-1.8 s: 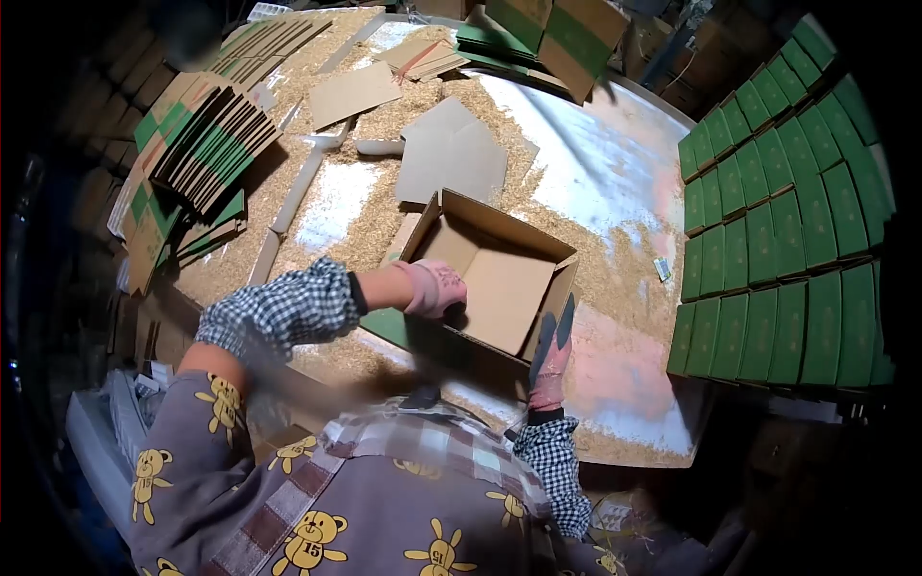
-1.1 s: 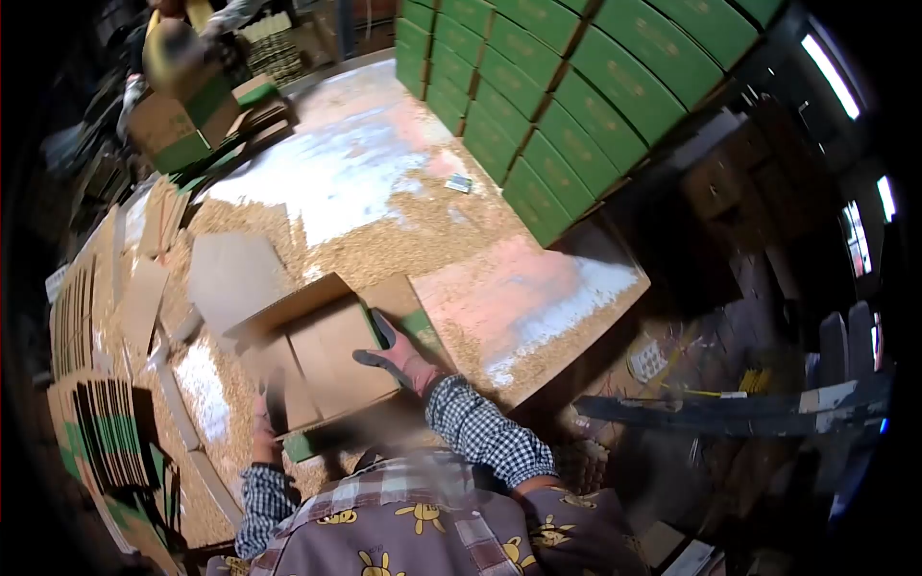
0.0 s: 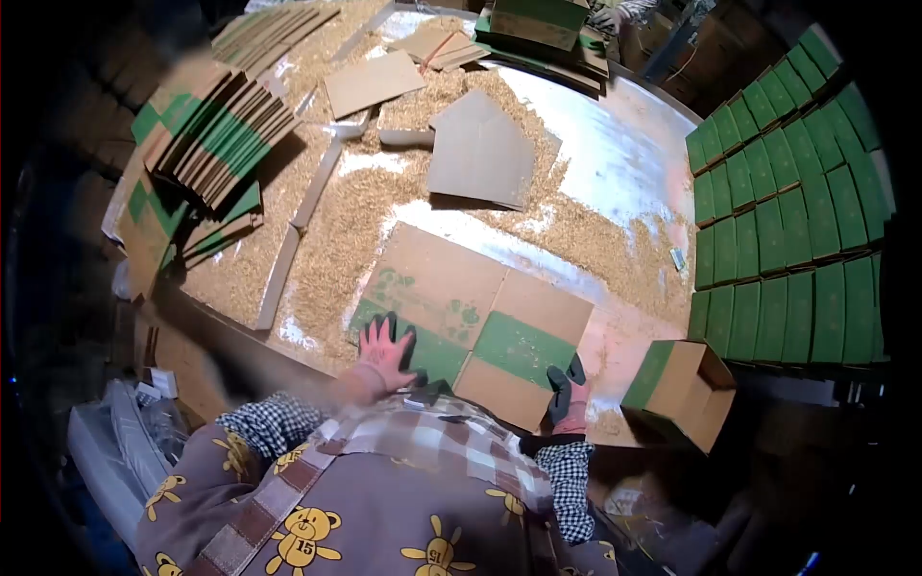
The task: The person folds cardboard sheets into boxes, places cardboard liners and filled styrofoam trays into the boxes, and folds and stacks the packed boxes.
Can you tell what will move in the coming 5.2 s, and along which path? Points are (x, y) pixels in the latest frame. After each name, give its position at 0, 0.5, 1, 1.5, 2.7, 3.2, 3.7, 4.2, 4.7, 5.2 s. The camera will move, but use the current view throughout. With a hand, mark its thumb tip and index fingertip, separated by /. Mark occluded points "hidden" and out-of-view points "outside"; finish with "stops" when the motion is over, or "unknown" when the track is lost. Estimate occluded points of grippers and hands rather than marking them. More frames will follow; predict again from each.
green and brown cardboard box: (473, 324) (437, 341) (447, 329) (432, 297) (461, 298) (477, 336) (493, 284) (489, 278) (490, 288) (545, 337)
foam tray of husks: (245, 266) (245, 266) (245, 266) (245, 266) (296, 287) (474, 280) (480, 292) (480, 292) hidden hidden
cardboard liner sheet: (480, 163) (480, 163) (480, 163) (480, 163) (480, 163) (480, 163) (480, 163) (514, 145) (504, 298) (559, 354)
left hand: (417, 380)/(409, 331) (387, 312)/(406, 294) (389, 353)/(426, 309) (394, 247)/(403, 207) (233, 322)/(242, 306) (425, 234)/(428, 208) (505, 227)/(505, 210) (471, 156)/(482, 140) (449, 257)/(475, 233) (464, 286)/(474, 283)
right hand: (553, 370)/(563, 348) (596, 308)/(620, 281) (519, 289)/(543, 256) (479, 378)/(537, 333) (535, 330)/(545, 283) (542, 344)/(560, 309) (547, 325)/(562, 282) (554, 304)/(570, 280) (571, 304)/(574, 284) (582, 374)/(601, 346)

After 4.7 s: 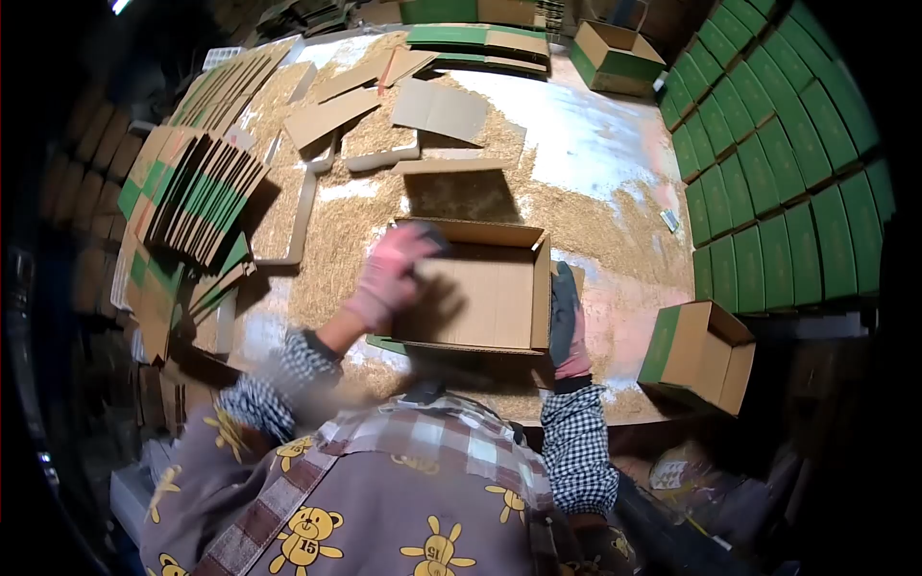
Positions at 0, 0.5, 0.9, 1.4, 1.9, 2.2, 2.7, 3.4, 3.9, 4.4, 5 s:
green and brown cardboard box: (468, 291) (535, 329) (695, 347) (718, 351) stops
green and brown cardboard box: (383, 343) (383, 343) (383, 343) (497, 313) (482, 338) (450, 384) (463, 354) (426, 318) (380, 290) (454, 288) (470, 287)
foam tray of husks: (281, 216) (281, 216) (281, 216) (281, 216) (281, 216) (281, 216) (281, 216) (281, 216) (281, 216) (284, 222) (378, 287)
cardboard liner sheet: (480, 298) (552, 342) (714, 362) (726, 368) hidden hidden hidden hidden hidden hidden hidden
left hand: (419, 269)/(438, 241) (446, 293)/(458, 288) (687, 339)/(669, 314) (465, 321)/(456, 288) (414, 313)/(443, 278) (390, 303)/(396, 284) (392, 367)/(417, 335) (406, 334)/(396, 274) (399, 270)/(405, 230) (298, 259)/(277, 236) (326, 278)/(320, 260)
right hand: (553, 290)/(555, 269) (579, 359)/(597, 326) (710, 411)/(711, 396) (604, 402)/(610, 388) (620, 315)/(629, 293) (592, 323)/(614, 278) (583, 290)/(600, 256) (508, 269)/(533, 232) (493, 370)/(534, 328) (563, 342)/(571, 294) (565, 332)/(571, 290)

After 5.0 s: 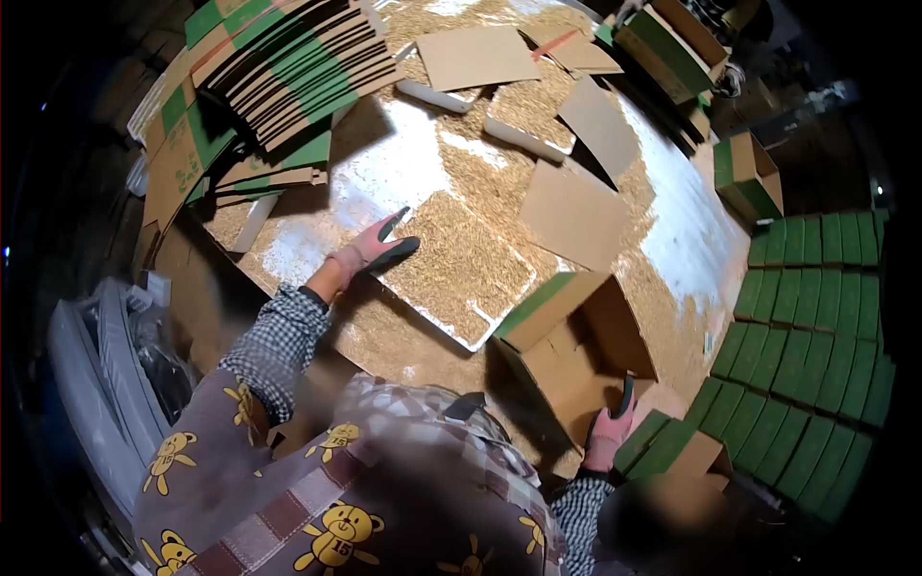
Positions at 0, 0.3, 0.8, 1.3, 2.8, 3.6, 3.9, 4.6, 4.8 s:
green and brown cardboard box: (576, 353) (595, 386) (592, 451) (646, 360) (709, 542) (714, 517) (712, 505) hidden hidden
foam tray of husks: (454, 269) (439, 288) (586, 350) (569, 353) hidden hidden hidden hidden hidden
cardboard liner sheet: (573, 215) (573, 215) (573, 215) (572, 210) (559, 362) (681, 455) hidden hidden hidden
left hand: (413, 241)/(409, 210) (366, 288)/(384, 251) (576, 334)/(571, 299) (641, 272)/(640, 256) (562, 356)/(569, 350) (685, 473)/(667, 468) (680, 481)/(671, 476) (565, 450)/(588, 439) (549, 336)/(550, 308)
right hand: (606, 410)/(630, 380) (623, 419)/(642, 386) (603, 414)/(632, 384) (615, 397)/(633, 366) (629, 447)/(643, 417) (652, 512)/(657, 503) (639, 505)/(640, 490) (661, 337)/(683, 338) (556, 274)/(578, 253)

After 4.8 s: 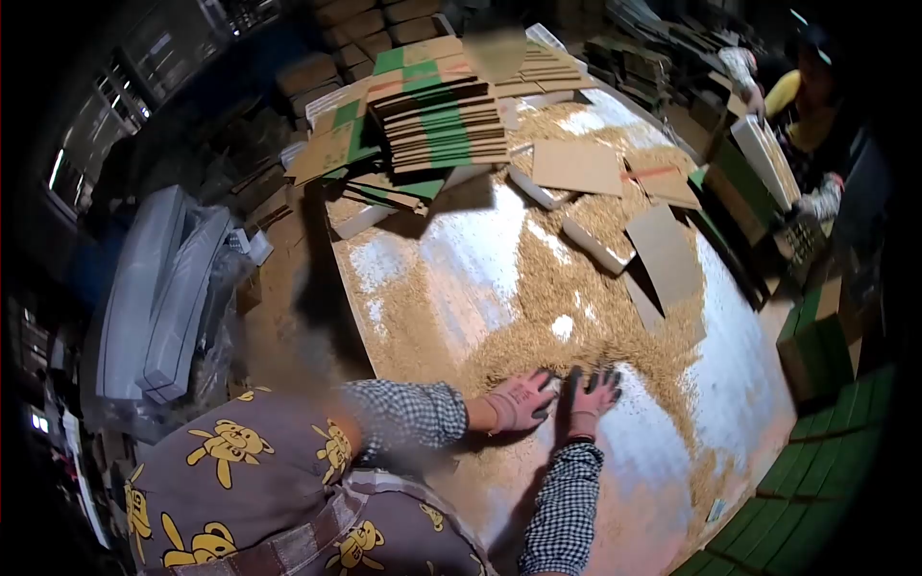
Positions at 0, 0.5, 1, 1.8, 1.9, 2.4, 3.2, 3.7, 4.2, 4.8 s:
green and brown cardboard box: hidden (397, 58) (393, 77) (474, 390) (478, 373) (454, 359) (317, 273) (362, 210) (436, 302) (433, 184)
bundle of flat cartons: (436, 115) (443, 117) (470, 166) (477, 413) (478, 403) stops
red plastic strap: (432, 86) (403, 76) (442, 114) (323, 217) (276, 224) hidden hidden hidden hidden hidden
left hand: (543, 420)/(556, 395) (356, 87)/(353, 89) (397, 119)/(401, 120) (281, 177)/(277, 158) (224, 173)/(217, 162) (407, 400)/(446, 368) (459, 348)/(501, 354) (429, 325)/(508, 262) (501, 292)/(525, 264) (414, 288)/(457, 239)
right hand: (580, 375)/(608, 364) (491, 183)/(480, 185) (523, 217)/(513, 209) (569, 499)/(586, 493) (566, 498)/(586, 491) (573, 492)/(595, 487) (613, 427)/(732, 435) (556, 415)/(634, 392) (461, 459)/(597, 446) (565, 402)/(611, 372)

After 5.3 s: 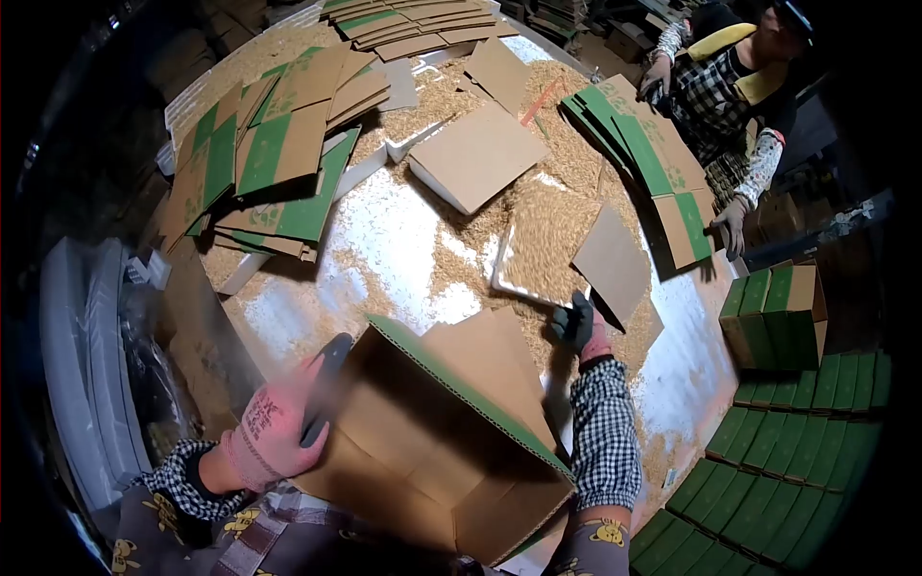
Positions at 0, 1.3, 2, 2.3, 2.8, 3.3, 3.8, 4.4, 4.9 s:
green and brown cardboard box: (432, 454) (416, 499) (359, 464) (467, 520) (509, 542) (509, 478) outside outside outside
foam tray of husks: (547, 245) (571, 539) (481, 517) (481, 517) hidden hidden hidden hidden hidden
cardboard liner sheet: (477, 156) (477, 156) (477, 151) (588, 345) (513, 516) (515, 498) outside outside outside
left hand: (314, 417)/(326, 344) (510, 412)/(544, 358) (464, 208)/(478, 188) (425, 420)/(466, 415) (427, 522)/(467, 524) (471, 454)/(480, 448) outside outside outside
right hand: (575, 292)/(560, 303) outside/(647, 540) (569, 543)/(584, 523) (566, 519)/(587, 508) (600, 550)/(619, 524) (525, 557)/(574, 520) outside outside outside

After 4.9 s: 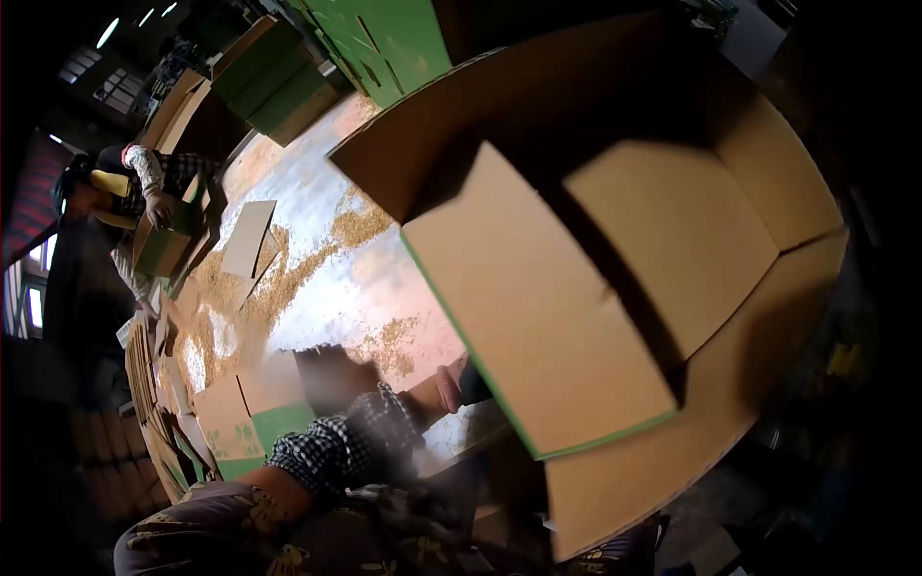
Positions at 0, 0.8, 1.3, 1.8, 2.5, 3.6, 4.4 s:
green and brown cardboard box: (259, 415) (224, 458) (176, 494) (175, 526) (168, 503) (197, 433) (211, 423)
left hand: (486, 322)/(520, 316) (231, 418)/(217, 398) (157, 489)/(150, 469) (185, 543)/(186, 523) (171, 492)/(161, 457) (210, 491)/(193, 478) (213, 536)/(219, 534)
right hand: (714, 273)/(705, 258) (412, 434)/(408, 412) (185, 434)/(183, 389) (158, 444)/(161, 432) (165, 459)/(141, 423) (204, 468)/(195, 433) (206, 443)/(195, 406)

